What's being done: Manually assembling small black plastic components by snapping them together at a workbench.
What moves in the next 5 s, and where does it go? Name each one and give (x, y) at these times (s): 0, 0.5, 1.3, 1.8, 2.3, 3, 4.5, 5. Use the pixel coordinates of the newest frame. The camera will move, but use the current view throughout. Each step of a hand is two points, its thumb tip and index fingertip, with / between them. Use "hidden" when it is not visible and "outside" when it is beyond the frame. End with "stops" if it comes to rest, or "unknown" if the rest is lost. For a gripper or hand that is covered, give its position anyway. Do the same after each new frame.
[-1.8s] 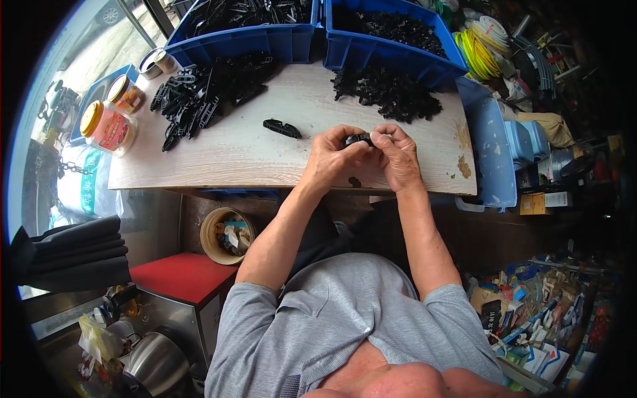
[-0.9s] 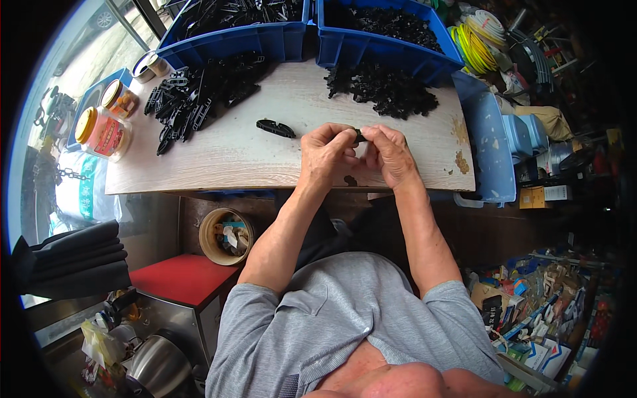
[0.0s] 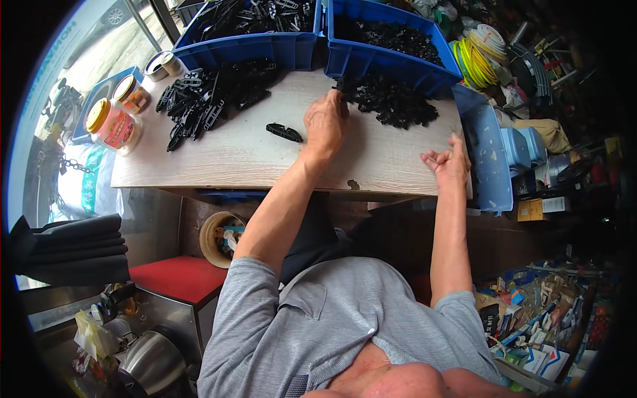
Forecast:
long black plastic housing: (285, 132) (285, 132) (285, 132) (297, 139) (347, 152) (361, 153) hidden hidden
small black plastic clip: (336, 90) (365, 143) (368, 148) (369, 144) (364, 145) hidden hidden hidden
left hand: (342, 109)/(340, 100) (362, 138)/(365, 143) (340, 138)/(337, 133) (286, 142)/(281, 135) (349, 157)/(344, 147) (356, 147)/(357, 151) (337, 119)/(338, 115) (354, 153)/(356, 143)
right hand: (454, 133)/(447, 140) (371, 141)/(369, 136) (375, 144)/(373, 143) (377, 140)/(376, 141) (372, 142)/(370, 140) (370, 145)/(368, 144) (410, 135)/(407, 135) (369, 144)/(368, 145)

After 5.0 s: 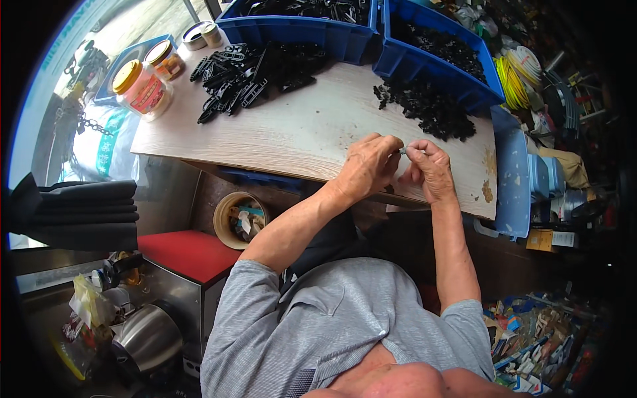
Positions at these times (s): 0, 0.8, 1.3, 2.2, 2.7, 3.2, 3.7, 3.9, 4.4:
long black plastic housing: hidden (331, 103) (367, 143) (398, 158) (403, 161) hidden hidden hidden hidden
left hand: (395, 156)/(399, 146) (338, 123)/(333, 112) (368, 150)/(364, 139) (396, 149)/(394, 154) (397, 151)/(396, 156) (382, 108)/(384, 106) (407, 148)/(407, 148) stops
right hand: (410, 149)/(409, 150) (418, 147)/(417, 147) (418, 146)/(416, 144) (409, 151)/(408, 149) (411, 155)/(412, 171) (501, 155)/(491, 157) (418, 147)/(415, 147) stops

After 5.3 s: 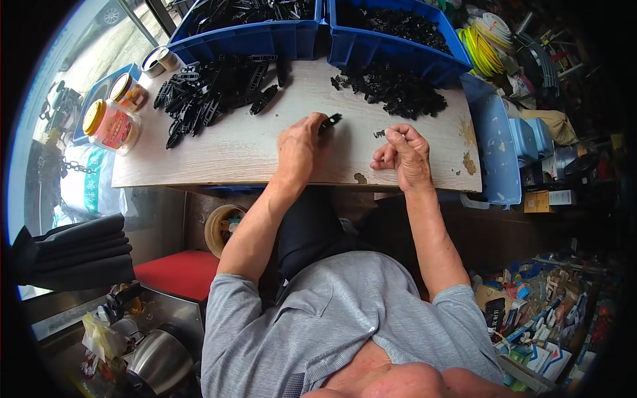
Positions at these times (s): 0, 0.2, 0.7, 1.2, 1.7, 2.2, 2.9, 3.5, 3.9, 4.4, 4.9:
long black plastic housing: (327, 123) (355, 137) (368, 142) (378, 145) (382, 142) hidden hidden hidden hidden hidden hidden
long black plastic housing: (264, 99) (264, 99) (264, 99) (264, 99) (264, 99) (264, 99) (264, 99) (264, 99) (276, 100) (280, 99) (280, 102)
left hand: (329, 131)/(325, 119) (356, 144)/(352, 134) (381, 148)/(378, 142) (372, 137)/(373, 141) (365, 127)/(366, 125) (331, 92)/(333, 85) (375, 135)/(377, 138) (357, 137)/(353, 127) (267, 114)/(267, 100) (277, 108)/(272, 102) (283, 111)/(274, 106)
right hand: (389, 130)/(388, 131) (389, 132)/(387, 130) (387, 138)/(387, 134) (386, 135)/(384, 137) (392, 135)/(396, 155) (472, 127)/(464, 133) (386, 133)/(383, 131) (385, 137)/(383, 134) (388, 133)/(387, 133) stops

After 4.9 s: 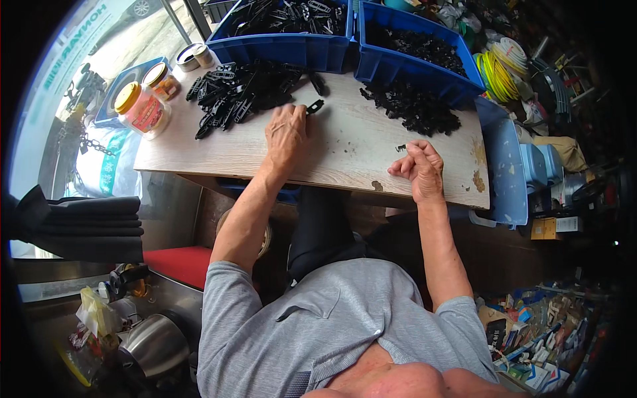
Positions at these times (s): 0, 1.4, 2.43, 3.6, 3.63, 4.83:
long black plastic housing: (312, 108) (389, 154) hidden hidden hidden hidden
long black plastic housing: (318, 84) (318, 84) (318, 84) (318, 84) (318, 84) (328, 103)
left hand: (313, 117)/(305, 112) (380, 150)/(381, 153) (359, 103)/(363, 98) (382, 141)/(384, 144) (382, 141)/(384, 144) (322, 112)/(318, 106)
right hand: (411, 145)/(410, 146) (396, 149)/(392, 160) (472, 147)/(465, 153) (397, 142)/(395, 139) (396, 142)/(394, 139) (403, 145)/(401, 146)

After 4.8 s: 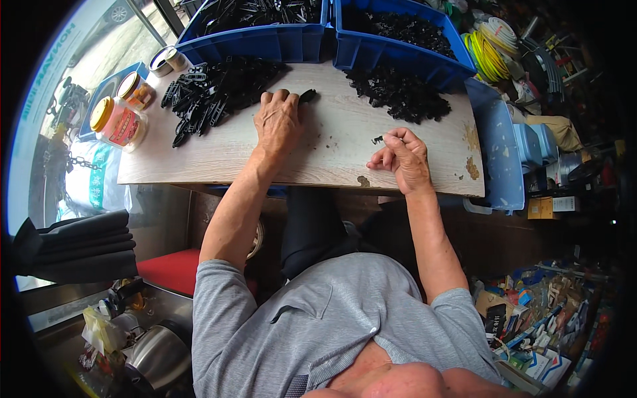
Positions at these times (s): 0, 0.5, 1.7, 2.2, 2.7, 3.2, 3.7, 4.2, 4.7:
long black plastic housing: (304, 98) (322, 109) (369, 144) (375, 140) (383, 144) (474, 135) hidden hidden hidden
small black plastic clip: hidden hidden hidden hidden hidden hidden hidden (356, 105) (366, 124)
left hand: (300, 106)/(295, 100) (333, 132)/(326, 121) (381, 150)/(379, 142) (372, 138)/(374, 141) (375, 137)/(380, 140) (361, 98)/(358, 94) (353, 105)/(354, 98) (348, 114)/(350, 106) (357, 131)/(359, 124)
right hand: (389, 136)/(387, 137) (388, 136)/(387, 136) (390, 138)/(391, 135) (384, 137)/(384, 135) (390, 139)/(397, 153) (485, 134)/(475, 140) (412, 123)/(412, 130) (396, 124)/(395, 129) (375, 129)/(374, 125)

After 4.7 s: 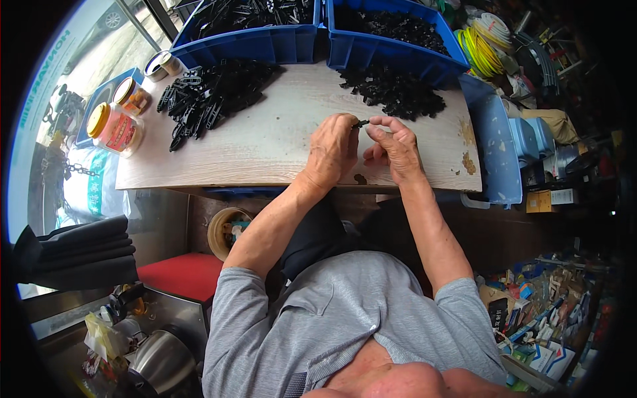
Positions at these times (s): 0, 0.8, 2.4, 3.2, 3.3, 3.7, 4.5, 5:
long black plastic housing: hidden hidden (300, 95) (365, 141) (366, 141) (373, 143) (434, 120) hidden
small black plastic clip: (362, 123) (374, 133) (373, 131) (378, 136) (378, 137) hidden hidden hidden
left hand: (354, 130)/(355, 123) (267, 113)/(265, 106) (293, 107)/(291, 99) (373, 147)/(370, 139) (374, 147)/(371, 139) (368, 135)/(369, 140) (278, 91)/(276, 76) (289, 101)/(293, 86)
right hand: (371, 128)/(370, 124) (382, 130)/(384, 132) (383, 128)/(383, 130) (384, 134)/(383, 132) (384, 134)/(383, 132) (380, 134)/(381, 133) (449, 122)/(438, 137) (434, 120)/(434, 127)

